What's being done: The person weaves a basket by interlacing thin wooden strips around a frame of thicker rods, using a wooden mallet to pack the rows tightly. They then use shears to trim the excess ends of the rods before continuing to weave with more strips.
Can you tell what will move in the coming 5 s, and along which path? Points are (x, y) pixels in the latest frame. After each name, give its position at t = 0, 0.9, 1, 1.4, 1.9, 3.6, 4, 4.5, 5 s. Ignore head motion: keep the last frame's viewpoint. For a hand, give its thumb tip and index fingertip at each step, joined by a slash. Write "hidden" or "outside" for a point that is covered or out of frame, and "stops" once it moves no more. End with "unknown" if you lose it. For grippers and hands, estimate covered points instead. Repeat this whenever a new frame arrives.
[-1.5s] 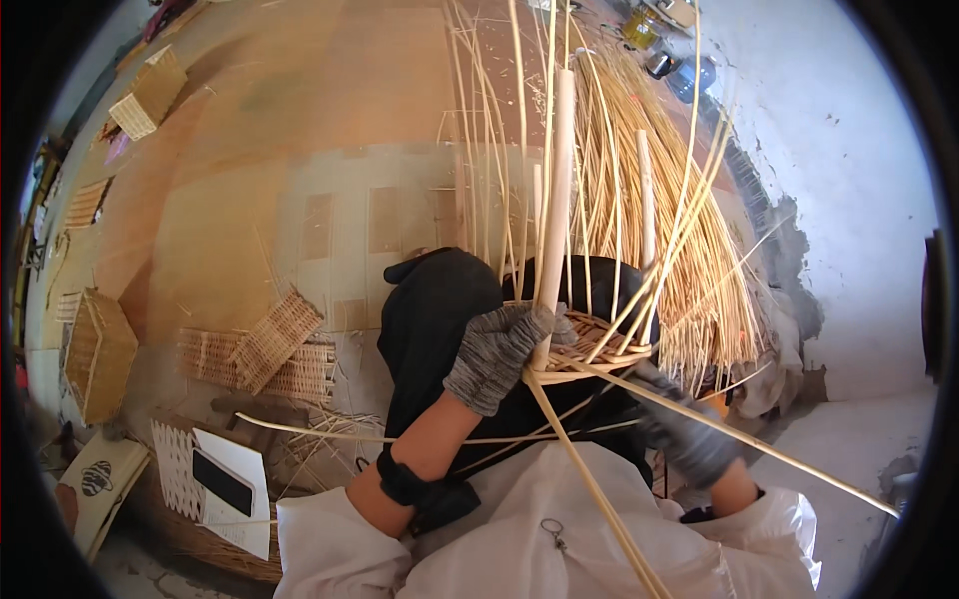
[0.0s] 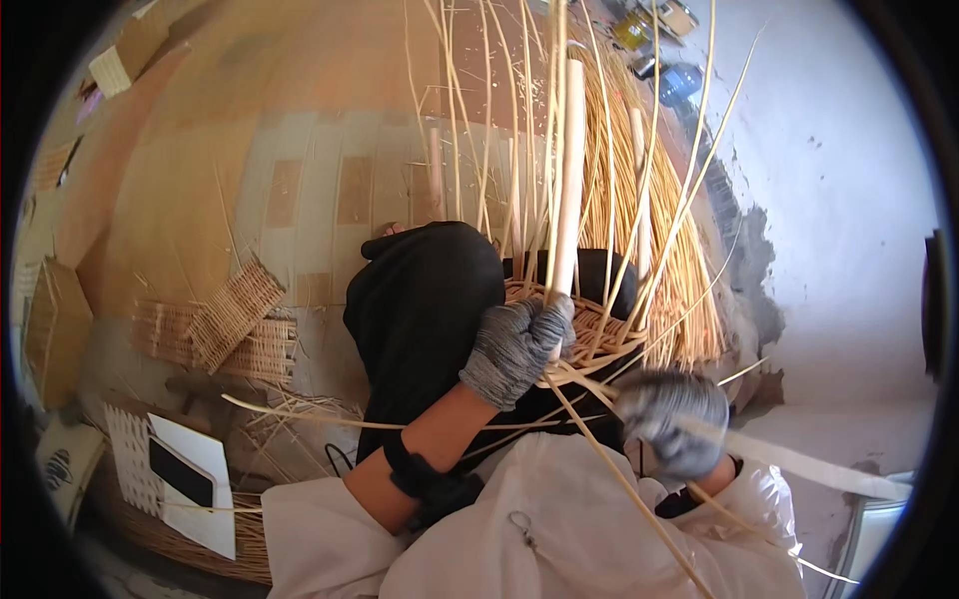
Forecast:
wicker basket with upright rods: (577, 326) (566, 333) (568, 323) (574, 323) (568, 319) (539, 316) (544, 305) (555, 296) (527, 309)
thin wooden weaving strip: (727, 439) (713, 248) (696, 231) (715, 232) (719, 356) (686, 311) (706, 319) (702, 351) (700, 332)
thin wooden weaving strip: (712, 505) (712, 505) (712, 505) (712, 505) (712, 505) (757, 272) (727, 327) (741, 337) (743, 339)
left hand: (565, 302)/(563, 334) (554, 327)/(546, 325) (549, 325)/(541, 319) (563, 313)/(545, 317) (558, 307)/(533, 320) (524, 325)/(510, 325) (529, 306)/(517, 313) (529, 275)/(514, 288) (515, 267)/(499, 278)
right hand: (653, 394)/(634, 385) (600, 225)/(586, 213) (556, 201)/(544, 198) (562, 246)/(549, 221) (585, 356)/(581, 341) (559, 223)/(550, 203) (554, 353)/(546, 317) (555, 328)/(614, 258) (524, 360)/(552, 263)

